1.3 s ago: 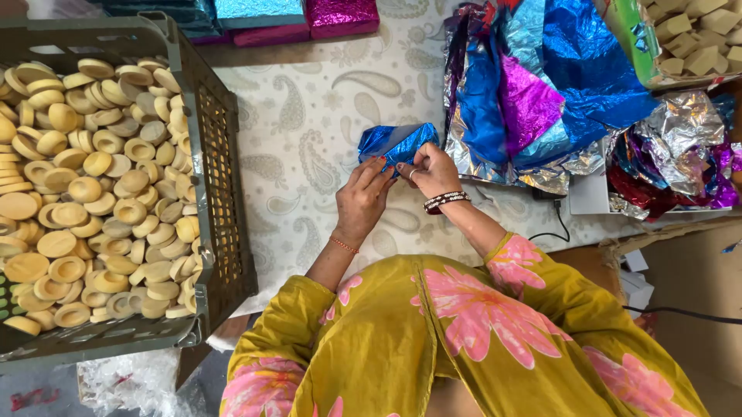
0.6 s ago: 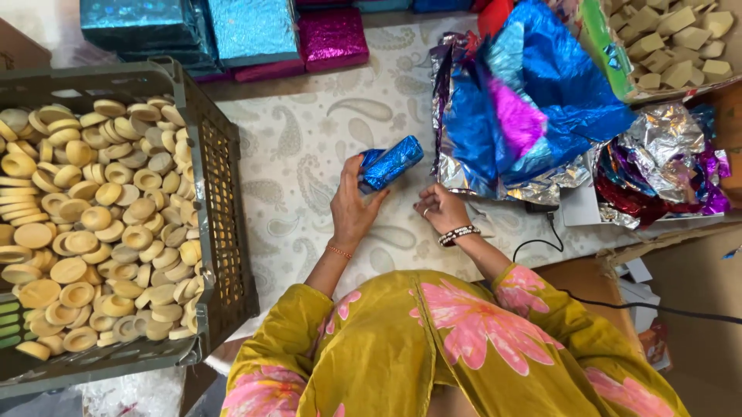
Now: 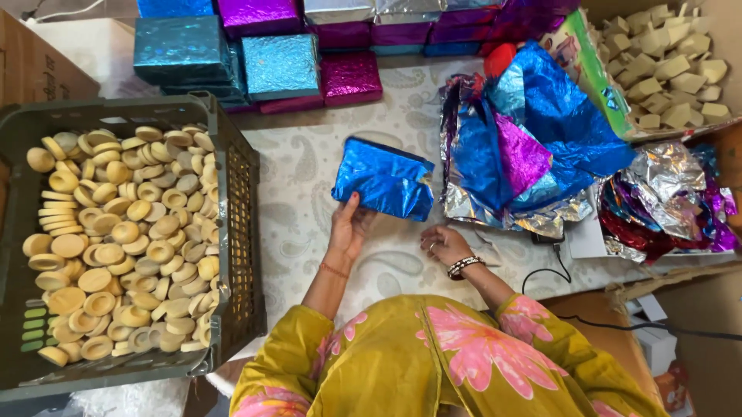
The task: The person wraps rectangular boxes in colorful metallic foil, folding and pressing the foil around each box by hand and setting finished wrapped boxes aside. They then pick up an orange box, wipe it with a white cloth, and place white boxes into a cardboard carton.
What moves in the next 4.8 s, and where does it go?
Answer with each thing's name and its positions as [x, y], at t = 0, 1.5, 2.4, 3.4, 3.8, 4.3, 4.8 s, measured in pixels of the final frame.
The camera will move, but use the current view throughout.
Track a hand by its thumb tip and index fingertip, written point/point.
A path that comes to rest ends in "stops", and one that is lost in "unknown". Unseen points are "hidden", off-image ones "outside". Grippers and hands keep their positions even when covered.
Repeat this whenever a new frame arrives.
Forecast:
box wrapped in blue foil: [385, 180] [398, 212] [396, 212] [395, 211] [399, 206] [417, 212] [395, 213]
left hand: [355, 195]/[361, 188] [367, 207]/[362, 208] [388, 236]/[380, 197] [381, 242]/[359, 192] [404, 217]/[388, 176] [415, 191]/[421, 193] [365, 238]/[356, 214]
right hand: [432, 246]/[423, 237] [413, 239]/[418, 205] [421, 227]/[416, 192] [422, 227]/[423, 191] [417, 227]/[415, 193] [417, 230]/[418, 197] [420, 227]/[425, 198]

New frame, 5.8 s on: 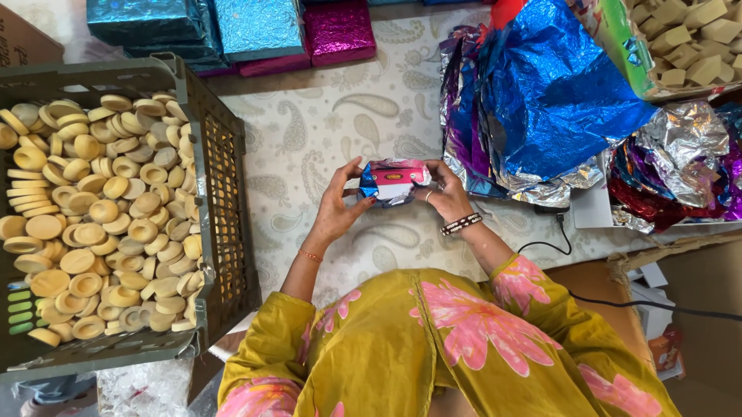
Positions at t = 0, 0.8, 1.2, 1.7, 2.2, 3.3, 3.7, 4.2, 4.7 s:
left hand: [374, 201]/[361, 159] [378, 209]/[370, 171] [378, 210]/[369, 173] [375, 204]/[374, 184] [377, 200]/[368, 163] [372, 201]/[374, 173] [374, 196]/[381, 176] [378, 197]/[384, 194] [375, 197]/[381, 194]
right hand: [414, 194]/[418, 168] [411, 188]/[417, 170] [411, 189]/[413, 169] [412, 185]/[419, 166] [411, 185]/[415, 171] [416, 190]/[416, 183] [413, 189]/[411, 183] [423, 193]/[416, 179] [422, 181]/[424, 179]

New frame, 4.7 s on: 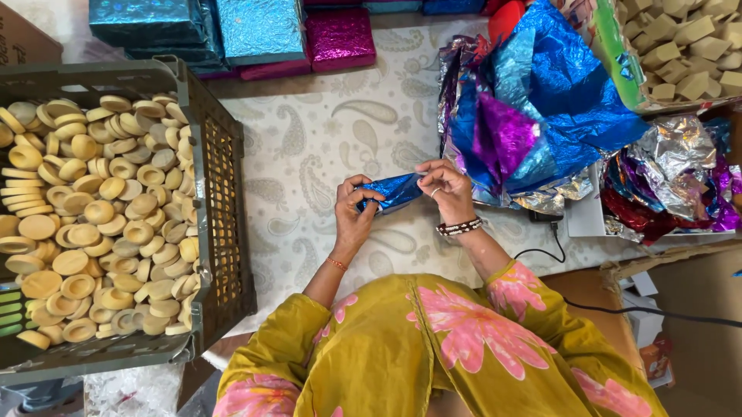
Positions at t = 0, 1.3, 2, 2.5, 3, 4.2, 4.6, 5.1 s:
left hand: [375, 201]/[381, 198] [373, 204]/[377, 192] [371, 213]/[371, 204] [378, 201]/[377, 188] [376, 196]/[362, 180] [368, 223]/[360, 181] [381, 202]/[365, 169] [381, 197]/[377, 177]
right hand: [421, 187]/[424, 184] [414, 202]/[413, 177] [423, 196]/[425, 190] [412, 192]/[417, 178] [397, 208]/[399, 202] [388, 199]/[397, 193] [387, 200]/[395, 194] [406, 187]/[408, 181]

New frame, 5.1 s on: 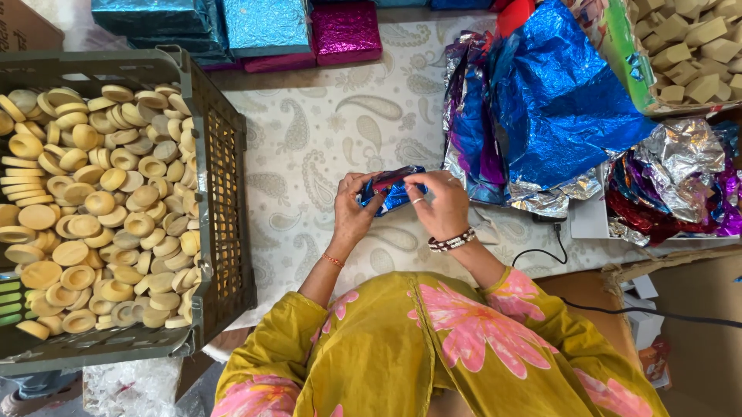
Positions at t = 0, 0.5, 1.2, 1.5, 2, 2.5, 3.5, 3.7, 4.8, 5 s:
left hand: [382, 196]/[379, 175] [380, 195]/[372, 174] [379, 203]/[371, 197] [377, 202]/[373, 199] [380, 195]/[366, 186] [379, 199]/[374, 190] [376, 203]/[376, 194] [375, 202]/[368, 185] [383, 199]/[379, 186] [393, 213]/[380, 179]
right hand: [409, 186]/[411, 180] [401, 196]/[404, 190] [424, 187]/[433, 162] [419, 188]/[416, 180] [417, 184]/[418, 177] [421, 184]/[412, 180] [407, 189]/[408, 180] [407, 187]/[409, 183] [420, 194]/[412, 187] [420, 193]/[413, 187]

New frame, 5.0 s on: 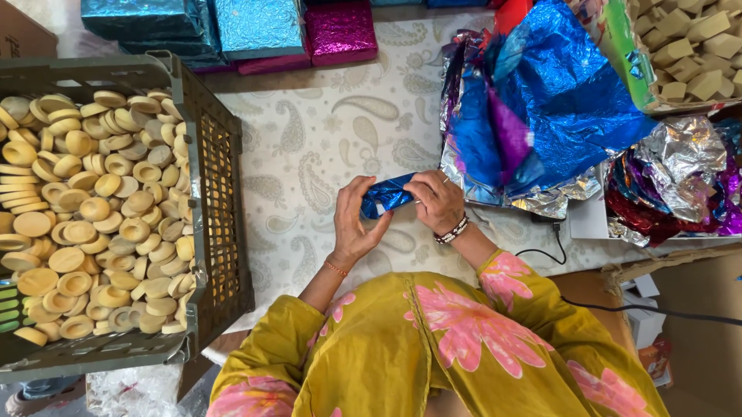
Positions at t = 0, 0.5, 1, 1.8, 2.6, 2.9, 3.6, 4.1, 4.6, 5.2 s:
box wrapped in blue foil: [388, 196] [388, 198] [391, 194] [392, 187] [388, 187] [391, 185] [394, 186] stops
large blue foil sheet: [568, 95] [568, 95] [568, 95] [568, 95] [568, 95] [568, 95] [568, 95] [580, 73] [545, 96] [541, 105]
left hand: [388, 212]/[374, 179] [379, 205]/[381, 198] [394, 214]/[381, 195] [383, 194]/[381, 184] [386, 207]/[379, 188] [386, 206]/[380, 187] [382, 207]/[382, 189] [383, 203]/[382, 184] stops
right hand: [415, 191]/[408, 186] [419, 202]/[406, 193] [416, 204]/[406, 192] [407, 201]/[404, 188] [413, 201]/[403, 188] [423, 191]/[414, 170] [472, 135]/[477, 115] [561, 68]/[602, 34] [492, 98]/[494, 97] [556, 81]/[561, 81]

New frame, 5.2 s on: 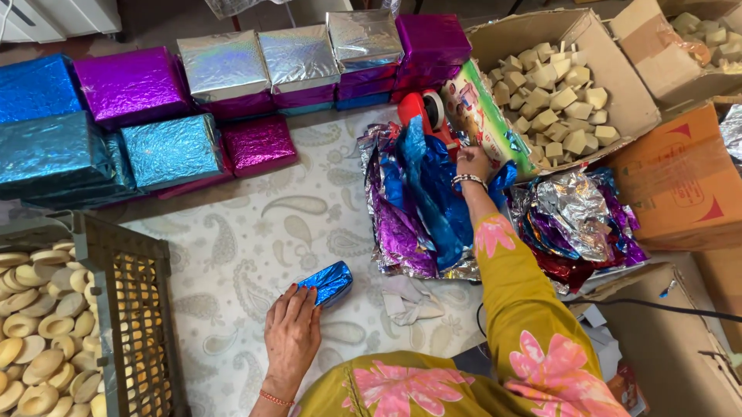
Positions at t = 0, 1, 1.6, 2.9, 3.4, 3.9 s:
box wrapped in blue foil: [325, 284] [324, 283] [325, 282] [322, 284] [319, 291] [317, 301]
piece of clear tape: hidden hidden hidden hidden [395, 235] [330, 293]
left hand: [315, 307]/[312, 288] [316, 306]/[311, 287] [316, 306]/[311, 288] [313, 307]/[309, 288] [313, 314]/[307, 296] [316, 326]/[310, 310]
right hand: [460, 150]/[464, 150] [453, 138]/[455, 138] [453, 147]/[455, 141] [465, 156]/[463, 157] [382, 230]/[393, 224] [327, 294]/[340, 289]

